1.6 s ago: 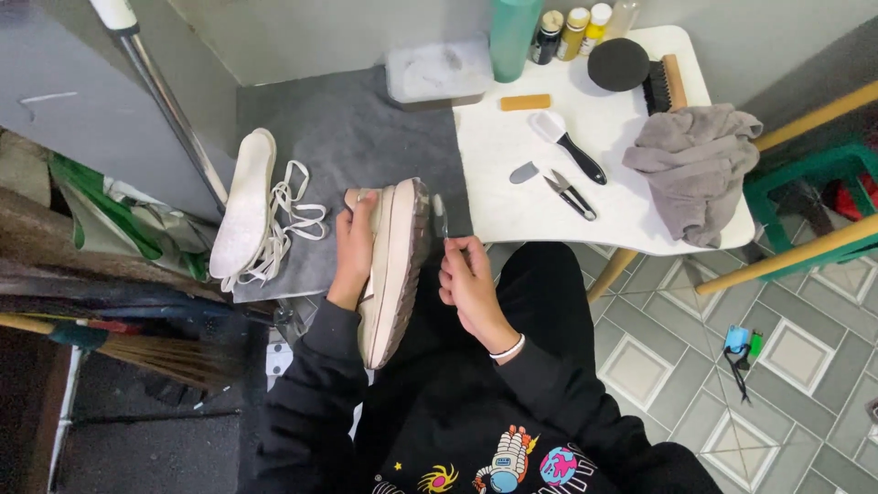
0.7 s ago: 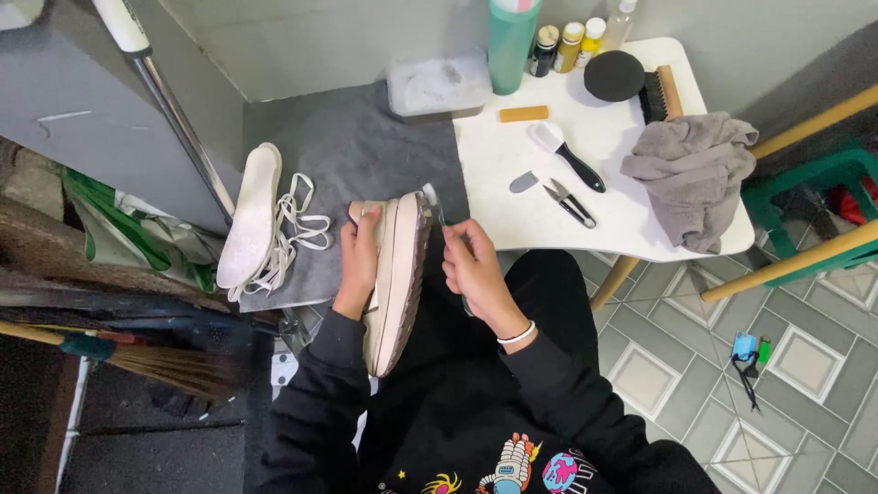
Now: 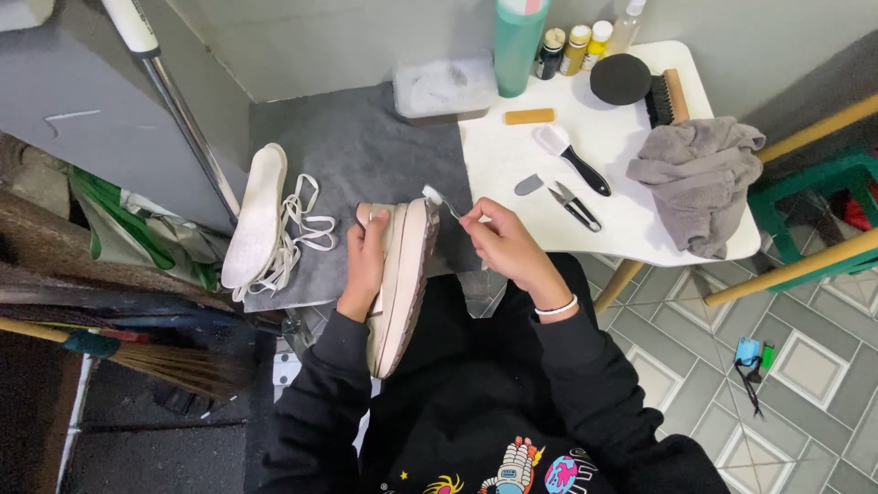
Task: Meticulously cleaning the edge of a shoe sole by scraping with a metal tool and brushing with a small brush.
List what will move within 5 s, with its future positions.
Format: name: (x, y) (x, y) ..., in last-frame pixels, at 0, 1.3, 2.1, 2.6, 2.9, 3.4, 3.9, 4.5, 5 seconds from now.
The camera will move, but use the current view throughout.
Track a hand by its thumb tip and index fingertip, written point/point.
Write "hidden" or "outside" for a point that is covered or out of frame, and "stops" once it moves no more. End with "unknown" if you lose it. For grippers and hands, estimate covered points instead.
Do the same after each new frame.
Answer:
small clear toothbrush: (460, 218) (471, 179) (469, 127) (464, 145) (446, 120) (455, 146) (467, 181) (463, 223) (469, 234)
left hand: (384, 215)/(376, 224) (380, 212)/(381, 227) (382, 215)/(387, 233) (382, 216)/(387, 238) (385, 217)/(390, 239) (382, 215)/(387, 232) (380, 215)/(383, 231) (388, 222)/(389, 248) (379, 219)/(380, 243)
right hand: (471, 224)/(465, 230) (480, 194)/(477, 191) (474, 145)/(474, 137) (470, 163)/(470, 156) (454, 133)/(452, 126) (460, 159)/(459, 153) (471, 195)/(472, 191) (476, 232)/(476, 233) (477, 242)/(474, 241)

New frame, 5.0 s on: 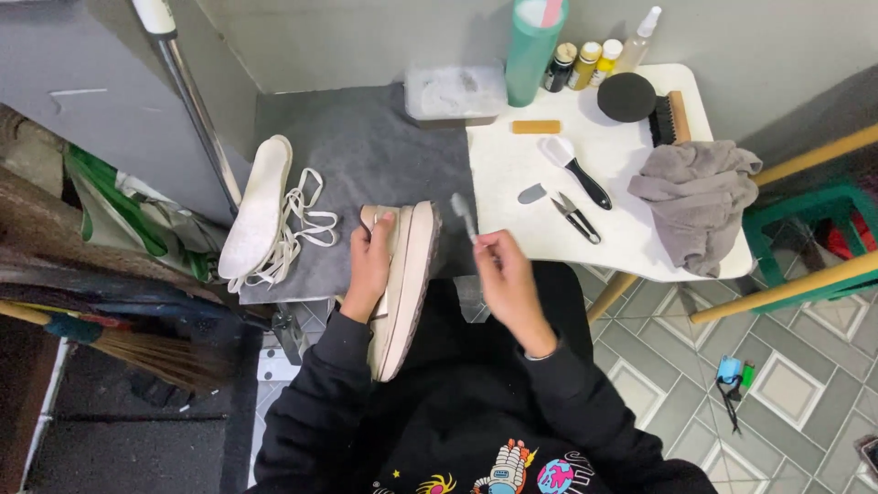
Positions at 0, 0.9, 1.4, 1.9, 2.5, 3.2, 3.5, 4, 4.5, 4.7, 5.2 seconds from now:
beige sneaker with brown sole: (402, 285) (404, 285) (401, 287) (400, 286) (399, 287) (402, 285) (404, 287) (411, 290) (416, 295) (422, 292) (421, 285)
small clear toothbrush: (473, 239) (463, 245) (472, 235) (462, 238) (456, 255) (450, 267) (476, 218) (477, 258) (479, 233) (482, 253) (484, 295)
left hand: (383, 219)/(382, 243) (388, 218)/(391, 240) (386, 218)/(381, 230) (386, 220)/(383, 228) (386, 220)/(383, 230) (390, 219)/(391, 242) (393, 225)/(392, 250) (401, 228)/(394, 256) (405, 231)/(402, 261) (417, 235)/(406, 259) (416, 217)/(407, 254)
right hand: (482, 247)/(478, 246) (468, 258)/(460, 257) (480, 250)/(470, 248) (470, 252)/(465, 251) (462, 268)/(455, 267) (459, 287)/(452, 281) (483, 224)/(482, 227) (489, 267)/(489, 268) (487, 245)/(492, 247) (492, 266)/(503, 274) (489, 303)/(493, 311)

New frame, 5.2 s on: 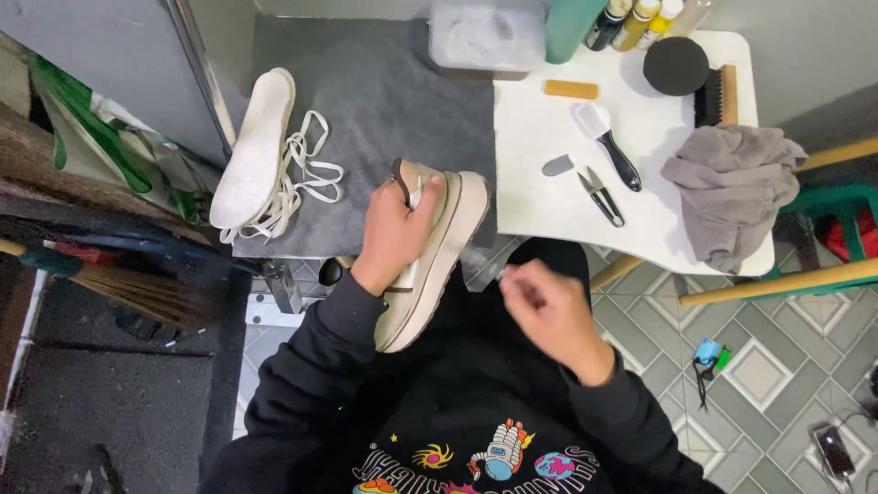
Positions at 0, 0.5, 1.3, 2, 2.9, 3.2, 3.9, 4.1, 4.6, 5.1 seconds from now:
beige sneaker with brown sole: (432, 255) (407, 212) (414, 178) (400, 177) (373, 163) (375, 174) (398, 145) (390, 90) (422, 186) (422, 185)
small clear toothbrush: (499, 273) (529, 275) (492, 212) (455, 153) (493, 198) (483, 205) (506, 224) (512, 219) (528, 200) (494, 211)
left hand: (434, 180)/(420, 220) (388, 121)/(389, 163) (398, 114)/(366, 118) (380, 108)/(356, 121) (403, 253)/(342, 166) (413, 271)/(356, 170) (415, 208)/(377, 119) (422, 136)/(358, 76) (411, 131)/(393, 172) (391, 123)/(361, 173)
right hand: (504, 282)/(507, 291) (538, 289)/(532, 284) (497, 223)/(494, 225) (462, 166)/(466, 178) (495, 210)/(492, 212) (484, 219)/(481, 215) (509, 240)/(504, 232) (516, 236)/(510, 232) (532, 220)/(523, 214) (494, 227)/(494, 216)

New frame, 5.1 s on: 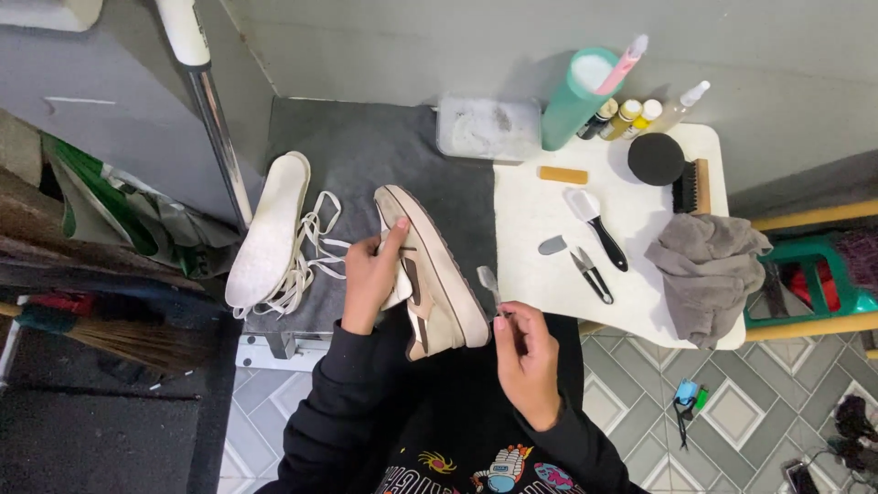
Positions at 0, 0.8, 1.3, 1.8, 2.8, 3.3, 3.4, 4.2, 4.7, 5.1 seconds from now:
beige sneaker with brown sole: (432, 277) (434, 275) (436, 283) (394, 315) (564, 383) (573, 413) (538, 397) (498, 354) (525, 373) (513, 386)
small clear toothbrush: (499, 307) (544, 209) (529, 185) (526, 203) stops
crumpled gray cloth: (707, 272) (707, 272) (707, 272) (707, 272) (675, 351) (608, 382) (599, 387) (567, 413) (573, 412) (580, 394)
left hand: (406, 221)/(377, 266) (431, 230)/(407, 242) (378, 249)/(401, 248) (416, 274)/(460, 263) (593, 338)/(637, 355) (615, 384)/(541, 397) (587, 381)/(492, 390) (475, 288)/(528, 326) (501, 306)/(548, 338) (501, 300)/(558, 307)
right hand: (499, 324)/(499, 310) (547, 224)/(547, 222) (528, 188)/(530, 188) (640, 251)/(641, 240) (701, 330)/(715, 317) (642, 349)/(640, 339) (613, 365)/(620, 354) (589, 377)/(586, 369) (593, 374)/(588, 363) (624, 359)/(616, 344)

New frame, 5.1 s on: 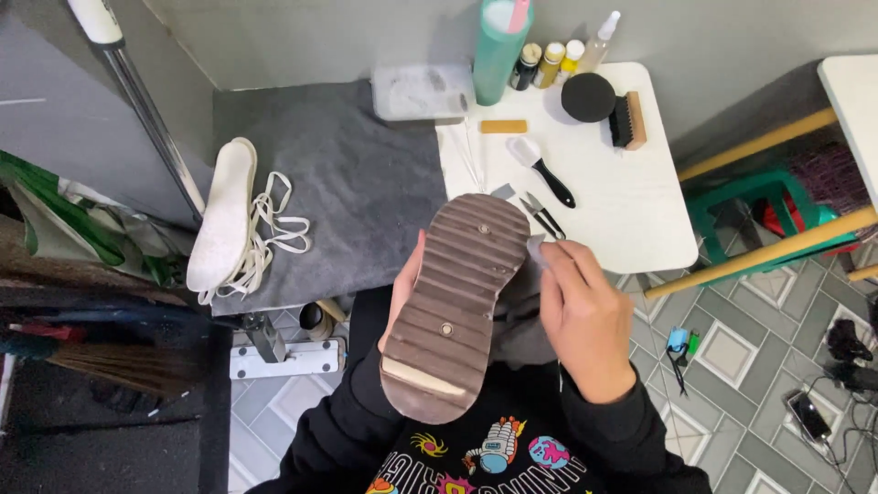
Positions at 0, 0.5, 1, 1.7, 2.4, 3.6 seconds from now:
beige sneaker with brown sole: (453, 306) (468, 300) (465, 299) (460, 299) (433, 324) (428, 318)
crumpled gray cloth: (523, 309) (531, 323) (536, 343) (504, 375) (503, 407) (501, 413)
left hand: (429, 226)/(484, 224) (436, 226)/(472, 227) (434, 235)/(484, 247) (415, 240)/(476, 257) (386, 257)/(426, 285) (364, 270)/(410, 250)
right hand: (552, 262)/(543, 251) (553, 280)/(536, 271) (568, 316)/(539, 307) (527, 345)/(519, 324) (472, 437)/(465, 432) (508, 401)/(500, 400)

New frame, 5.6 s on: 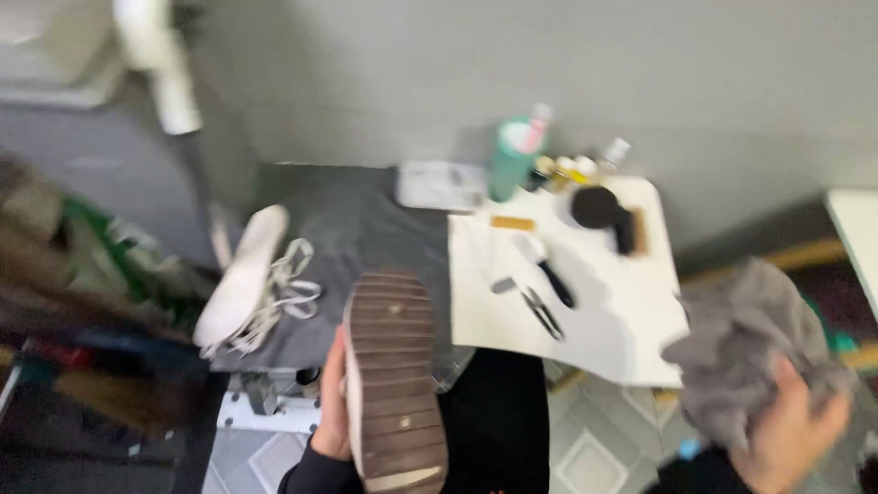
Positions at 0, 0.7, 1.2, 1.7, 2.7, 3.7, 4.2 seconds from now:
beige sneaker with brown sole: (395, 384) (445, 369) (470, 300) (459, 275) (440, 388) (394, 295) (394, 271)
crumpled gray cloth: (748, 350) (655, 339) stops
left hand: (341, 333)/(373, 319) (405, 315)/(434, 310) (466, 289)/(435, 253) (465, 275)/(419, 231) (442, 378)/(425, 323) (370, 309)/(348, 266) (396, 308)/(361, 255)
right hand: (784, 367)/(828, 380) (658, 367)/(715, 368) (505, 422)/(546, 390) (543, 400)/(557, 383) (439, 438)/(472, 361) (487, 399)/(512, 381) (496, 415)/(513, 403)

